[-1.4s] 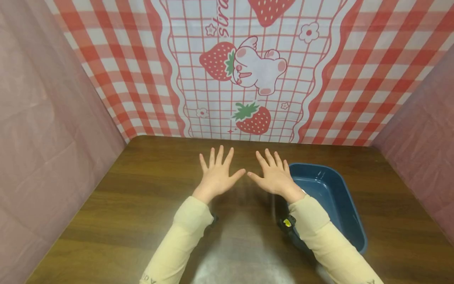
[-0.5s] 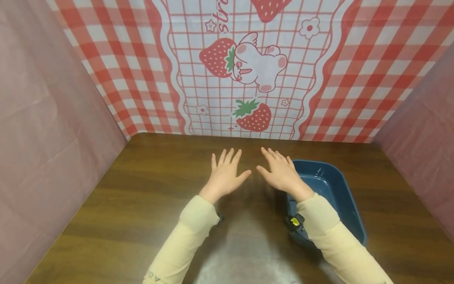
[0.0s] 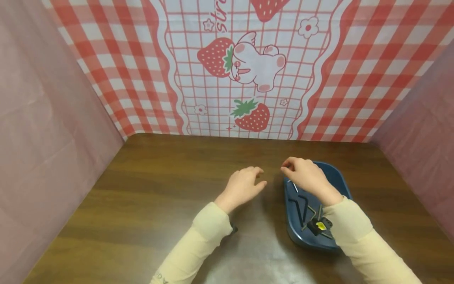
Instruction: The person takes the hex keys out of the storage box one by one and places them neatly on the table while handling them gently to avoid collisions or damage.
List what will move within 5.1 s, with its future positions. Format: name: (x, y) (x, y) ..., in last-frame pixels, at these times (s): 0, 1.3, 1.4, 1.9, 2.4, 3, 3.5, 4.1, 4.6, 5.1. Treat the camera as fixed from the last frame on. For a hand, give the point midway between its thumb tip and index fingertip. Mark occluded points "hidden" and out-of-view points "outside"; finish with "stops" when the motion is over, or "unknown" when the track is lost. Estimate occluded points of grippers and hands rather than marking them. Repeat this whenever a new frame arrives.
black hex key: (298, 211) hidden hidden hidden hidden (307, 231) (311, 231) (313, 232) (314, 232) (317, 231)
left hand: (269, 176) (314, 208) (314, 209) (311, 213) (310, 205) (310, 208) (310, 213) (311, 216) stops
right hand: (286, 168) (345, 190) (346, 191) (346, 195) stops

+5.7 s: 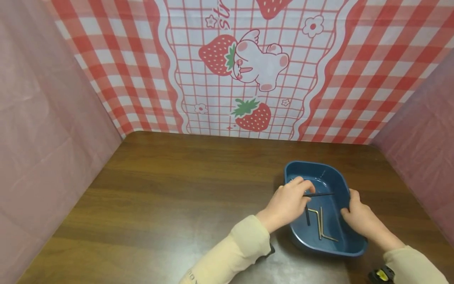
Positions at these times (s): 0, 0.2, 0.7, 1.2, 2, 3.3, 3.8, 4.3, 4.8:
black hex key: (317, 195) (311, 192) (291, 181) (280, 178) (268, 193) (268, 198) stops
left hand: (315, 197) (308, 193) (296, 188) (283, 182) (271, 196) (267, 193) (267, 193) (266, 193) (274, 190)

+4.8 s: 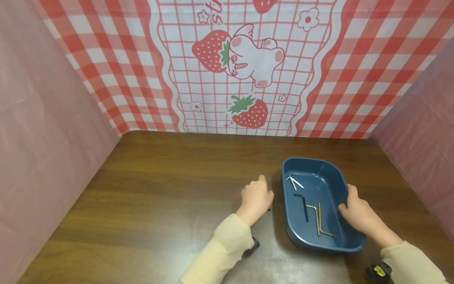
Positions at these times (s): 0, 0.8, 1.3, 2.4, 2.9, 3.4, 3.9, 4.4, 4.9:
black hex key: (304, 205) (304, 205) hidden (311, 222) (312, 224) (314, 221) (320, 215) (319, 195) (306, 189)
left hand: (271, 188) (310, 200) (314, 210) (308, 209) (308, 211) (310, 209) (315, 206) (317, 198) (309, 192)

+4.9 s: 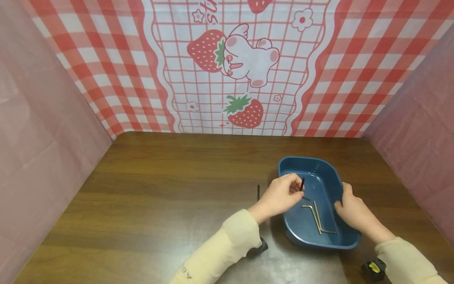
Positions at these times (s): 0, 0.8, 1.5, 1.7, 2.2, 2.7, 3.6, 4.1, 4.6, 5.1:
black hex key: (303, 188) (272, 177) (257, 185) (256, 190) (254, 202) stops
left hand: (305, 191) (278, 180) (263, 186) (261, 190) (257, 198) (257, 195) (257, 193) (276, 185) (304, 191) (311, 203)

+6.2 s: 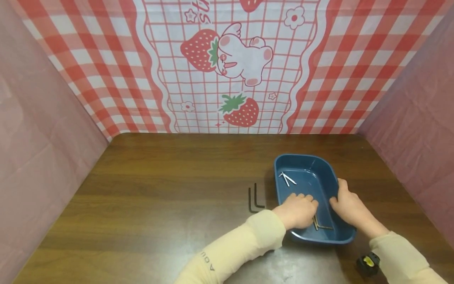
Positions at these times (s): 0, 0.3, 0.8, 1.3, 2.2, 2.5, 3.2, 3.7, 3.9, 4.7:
gold hex key: (315, 223) (315, 224) (316, 226) (315, 229) (315, 230) (315, 230) (309, 210) (296, 201) (290, 198) (258, 189)
left hand: (316, 211) (315, 212) (314, 212) (313, 214) (314, 213) (316, 212) (317, 202) (305, 190) (297, 187) (263, 176)

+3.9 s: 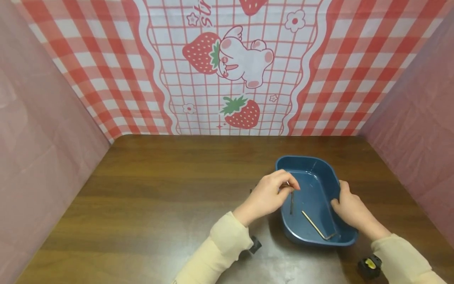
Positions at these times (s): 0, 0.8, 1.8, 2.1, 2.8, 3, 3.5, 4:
gold hex key: (292, 200) (259, 190) (247, 199) stops
left hand: (298, 189) (264, 177) (251, 185) stops

